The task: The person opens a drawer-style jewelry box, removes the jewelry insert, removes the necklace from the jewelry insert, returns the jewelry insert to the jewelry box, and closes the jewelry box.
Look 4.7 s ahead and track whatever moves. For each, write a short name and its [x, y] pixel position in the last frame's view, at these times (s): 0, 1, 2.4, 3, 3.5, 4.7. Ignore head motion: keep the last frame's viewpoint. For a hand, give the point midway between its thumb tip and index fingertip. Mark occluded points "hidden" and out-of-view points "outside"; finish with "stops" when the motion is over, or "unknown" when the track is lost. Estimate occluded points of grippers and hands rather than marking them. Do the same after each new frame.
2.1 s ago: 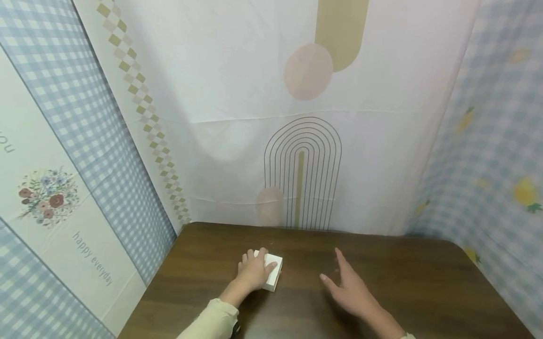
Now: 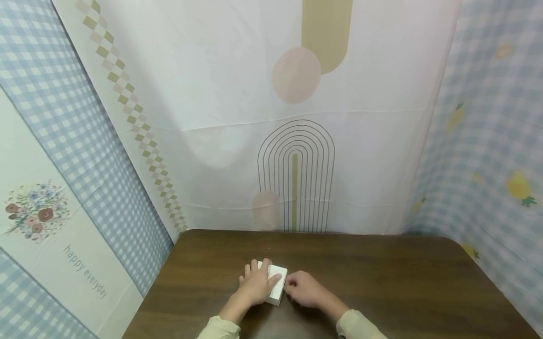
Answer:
right hand: [288, 292] [302, 297] [307, 289] [298, 281] [294, 289] [292, 285]

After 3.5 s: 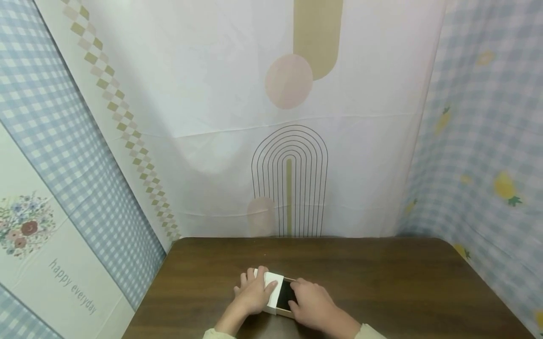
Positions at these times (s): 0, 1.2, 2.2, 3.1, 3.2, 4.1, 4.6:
white drawer-style jewelry box: [276, 293] [276, 293] [275, 293] [279, 294] [279, 293] [260, 295] [258, 294]
black square jewelry insert: [286, 295] [288, 293] [295, 291] [314, 272] [315, 270] [345, 248] [360, 245]
thin silver necklace: hidden hidden [283, 290] [300, 264] [301, 262] [331, 239] [346, 237]
left hand: [274, 275] [274, 276] [274, 276] [275, 274] [274, 275] [255, 276] [253, 275]
right hand: [292, 296] [289, 292] [298, 280] [317, 259] [319, 257] [352, 236] [367, 235]

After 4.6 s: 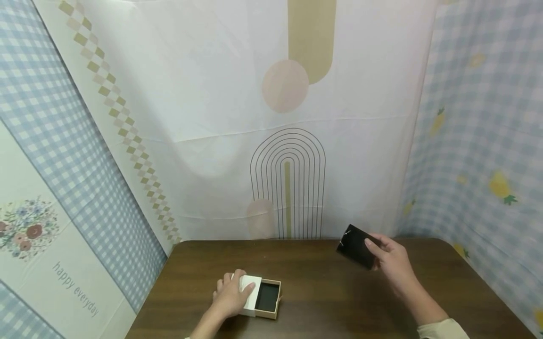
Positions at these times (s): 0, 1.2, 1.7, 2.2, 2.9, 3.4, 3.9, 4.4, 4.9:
black square jewelry insert: [358, 247] [342, 260] [334, 266] [332, 267] [328, 272] [326, 274] [328, 272] [327, 270] [330, 277]
thin silver necklace: [344, 238] [335, 247] [327, 252] [328, 252] [325, 256] [323, 258] [325, 255] [324, 255] [328, 261]
left hand: [253, 277] [309, 277] [326, 274] [328, 272] [322, 274] stops
right hand: [365, 237] [351, 259] [343, 264] [341, 268] [337, 274] [336, 276] [340, 272] [342, 270] [342, 268]

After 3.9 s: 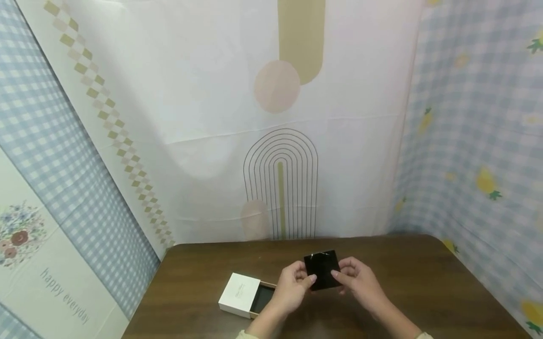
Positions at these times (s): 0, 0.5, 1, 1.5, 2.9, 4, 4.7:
black square jewelry insert: [322, 270] [321, 269] [325, 275] [326, 280] [329, 292] [328, 292] [321, 287]
thin silver necklace: [319, 254] [318, 254] [322, 260] [324, 264] [325, 275] [326, 274] [323, 270]
left hand: [317, 273] [315, 273] [318, 276] [319, 276] [322, 285] [320, 287] [314, 282]

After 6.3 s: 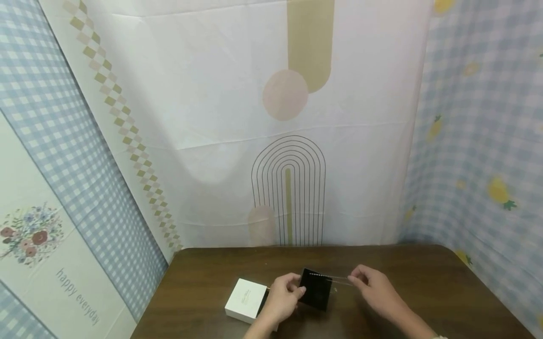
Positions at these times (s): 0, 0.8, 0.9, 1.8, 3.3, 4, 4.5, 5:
black square jewelry insert: [315, 289] [304, 285] [303, 285] [299, 293] stops
thin silver necklace: [328, 278] [327, 276] [328, 275] [341, 275] [398, 278] [384, 286] [378, 289] [377, 291]
left hand: [307, 282] [296, 279] [295, 279] [292, 285] stops
right hand: [350, 278] [359, 277] [361, 277] [381, 262] [390, 243] [386, 243] [380, 253] [378, 272]

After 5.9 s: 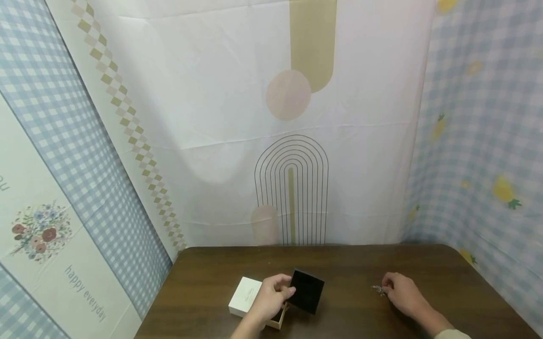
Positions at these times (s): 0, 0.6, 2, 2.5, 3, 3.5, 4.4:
white drawer-style jewelry box: [250, 299] [250, 299] [250, 299] [250, 299] [250, 299] [250, 299] [265, 305]
black square jewelry insert: [305, 292] [305, 293] [313, 284] [317, 283] [318, 283] [334, 284] [342, 285]
left hand: [297, 284] [297, 285] [306, 286] [312, 288] [310, 288] [279, 280] [260, 284]
right hand: [383, 287] [375, 284] [334, 279] [330, 282] [331, 281] [349, 280] [357, 280]

